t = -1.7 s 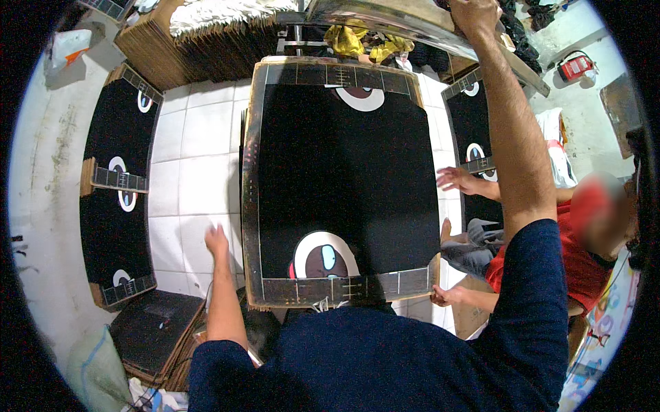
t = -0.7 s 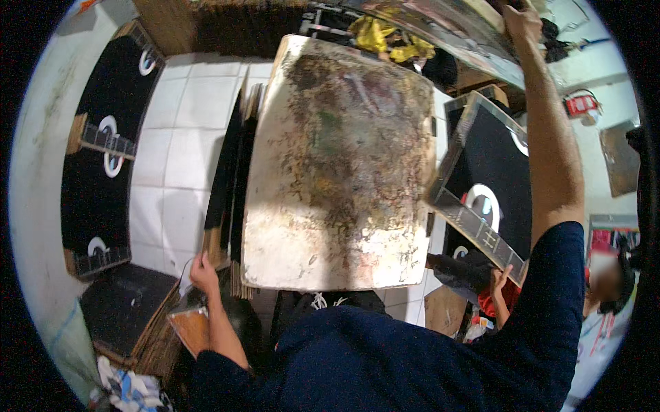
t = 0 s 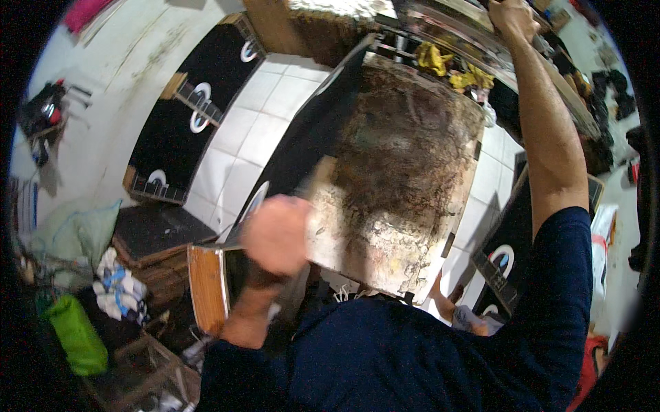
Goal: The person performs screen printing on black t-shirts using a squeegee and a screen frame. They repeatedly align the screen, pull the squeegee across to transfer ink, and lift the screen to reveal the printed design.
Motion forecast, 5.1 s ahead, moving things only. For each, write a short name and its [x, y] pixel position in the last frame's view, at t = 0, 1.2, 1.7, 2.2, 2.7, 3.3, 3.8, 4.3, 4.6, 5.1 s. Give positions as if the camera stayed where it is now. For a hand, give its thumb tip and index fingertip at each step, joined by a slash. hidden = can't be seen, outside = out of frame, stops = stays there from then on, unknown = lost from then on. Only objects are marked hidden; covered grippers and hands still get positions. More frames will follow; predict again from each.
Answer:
wooden screen printing frame: [485, 54] [478, 50] [490, 57] [492, 63] [513, 80] [469, 71] [435, 134] [431, 134] stops
squeegee: hidden hidden hidden hidden hidden [471, 23] [426, 128] [431, 98] [428, 117] [426, 121]
board with black t-shirt: [304, 149] [377, 171] [376, 181] [373, 180] [374, 179] [378, 172] [372, 173] stops
left hand: [303, 219]/[306, 205] [254, 189]/[256, 203] [271, 208]/[256, 200] [274, 207]/[257, 197] [273, 205]/[255, 190] [305, 176]/[287, 156] [346, 149]/[329, 151] [358, 185]/[342, 143] stops
right hand: outside [498, 2]/outside [504, 1]/outside outside outside [488, 49]/[495, 32] [432, 137]/[432, 124] [430, 103]/[435, 92] [431, 124]/[430, 112] [429, 127]/[430, 117]

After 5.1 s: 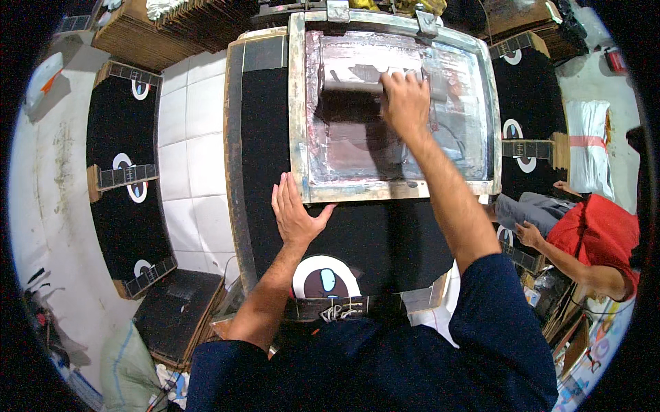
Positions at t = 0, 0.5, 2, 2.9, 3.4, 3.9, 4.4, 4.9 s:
wooden screen printing frame: [394, 109] [393, 110] [407, 118] outside outside outside outside outside
squeegee: [382, 89] [384, 95] [404, 140] hidden hidden hidden hidden hidden
board with black t-shirt: hidden hidden hidden [258, 183] [260, 200] [203, 214] [257, 296] [269, 209]
left hand: [331, 204]/[290, 174] [323, 197]/[289, 168] [323, 197]/[286, 162] [259, 261]/[262, 263] [259, 280]/[256, 274] [181, 232]/[179, 235] [346, 320]/[338, 317] [245, 281]/[226, 284]
right hand: [388, 95]/[385, 81] [396, 102]/[386, 86] [402, 159]/[405, 133] unknown

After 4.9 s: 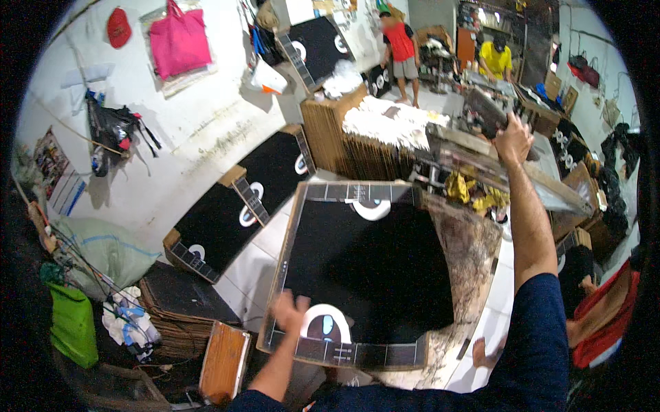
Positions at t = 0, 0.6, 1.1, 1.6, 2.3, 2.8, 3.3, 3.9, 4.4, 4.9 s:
wooden screen printing frame: [500, 170] [490, 172] [499, 178] [500, 174] [501, 192] [496, 177] [492, 162] [494, 156] stops
squeegee: [495, 115] [508, 126] hidden hidden hidden hidden hidden hidden hidden hidden
board with black t-shirt: [361, 270] [402, 282] [404, 304] [406, 302] [403, 302] [403, 301] [407, 298] stops
left hand: [305, 300]/[289, 293] [287, 295]/[289, 309] [298, 304]/[293, 314] [310, 316]/[296, 307] [306, 313]/[296, 299] [307, 311]/[298, 297] [310, 313]/[298, 296] [449, 238]/[450, 210] [456, 243]/[452, 218] [455, 211]/[447, 201]
right hand: [501, 130]/[510, 113] [511, 130]/[519, 119] [507, 129]/[516, 120] [510, 114]/[516, 104] [510, 106]/[516, 97] [509, 104]/[515, 95] [508, 101]/[515, 92] [506, 90]/[509, 79] unknown

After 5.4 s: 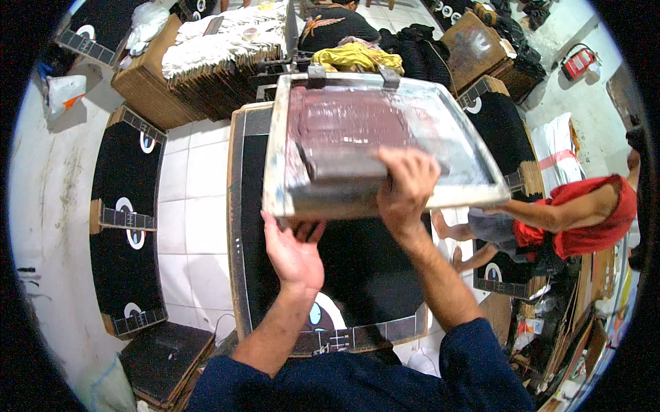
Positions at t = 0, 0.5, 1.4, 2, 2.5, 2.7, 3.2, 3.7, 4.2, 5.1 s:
wooden screen printing frame: [379, 142] [364, 161] [361, 162] [362, 162] [358, 157] [358, 158] [362, 159] [364, 131] [371, 47] [370, 34]
squeegee: [373, 166] [348, 112] [350, 122] [354, 159] [354, 146] [346, 111] [356, 163] [377, 98] outside outside
board with black t-shirt: hidden hidden hidden hidden hidden hidden hidden hidden [253, 246] [224, 246]
left hand: [260, 211]/[281, 195] [320, 249]/[280, 220] [316, 248]/[279, 222] [312, 242]/[279, 220] [315, 243]/[282, 224] [312, 243]/[281, 224] [311, 239]/[282, 220] [312, 184]/[245, 150] [254, 313]/[259, 315] [220, 316]/[216, 314]
right hand: [386, 167]/[379, 153] [353, 118]/[347, 106] [349, 129]/[351, 120] [361, 162]/[355, 153] [359, 153]/[356, 139] [347, 117]/[346, 101] [368, 173]/[359, 157] [405, 123]/[404, 98] outside outside

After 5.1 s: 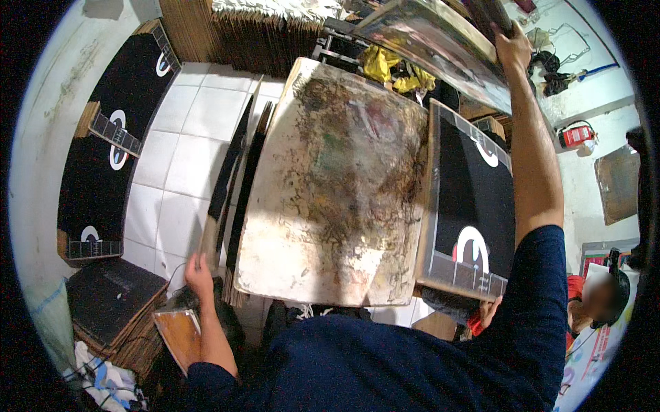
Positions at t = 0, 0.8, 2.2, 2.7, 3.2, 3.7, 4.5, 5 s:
wooden screen printing frame: [449, 46] [457, 65] [466, 81] [477, 92] [458, 64] [422, 136] [391, 145] [389, 142]
squeegee: [493, 15] [475, 12] hidden hidden hidden [410, 148] [384, 105] [387, 104]
board with black t-shirt: [229, 180] [304, 194] [336, 198] [338, 198] [340, 194] [345, 204] stops
left hand: [200, 255]/[195, 253] [413, 294]/[421, 275] [245, 265]/[226, 255] [248, 262]/[228, 254] [250, 254]/[223, 243] [304, 134]/[321, 146] [322, 203]/[305, 166] [322, 204]/[306, 167]
right hand: [494, 28]/[503, 18] [483, 23]/[488, 15] [491, 24]/[504, 21] [502, 22]/[506, 10] [491, 25]/[500, 21] [406, 161]/[417, 144] [381, 109]/[387, 100] [384, 111]/[389, 99]

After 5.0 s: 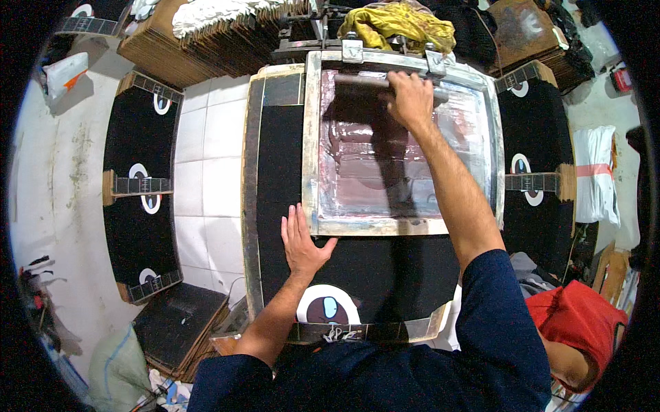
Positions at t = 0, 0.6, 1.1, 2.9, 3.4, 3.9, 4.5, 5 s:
wooden screen printing frame: [402, 144] [405, 149] [399, 145] hidden [441, 13] [464, 9] [451, 9] [497, 57]
squeegee: [390, 88] [391, 139] [395, 119] hidden outside hidden hidden hidden
board with black t-shirt: hidden hidden hidden [239, 272] [239, 272] [253, 249] [211, 254] [217, 339]
left hand: [333, 236]/[300, 206] [336, 232]/[297, 202] [335, 232]/[299, 209] [238, 260]/[221, 248] [259, 338]/[258, 336] [274, 298]/[272, 295] [229, 287]/[228, 286] [195, 347]/[190, 346]
right hand: [390, 99]/[390, 80] [397, 143]/[393, 131] [395, 125]/[396, 107] unknown

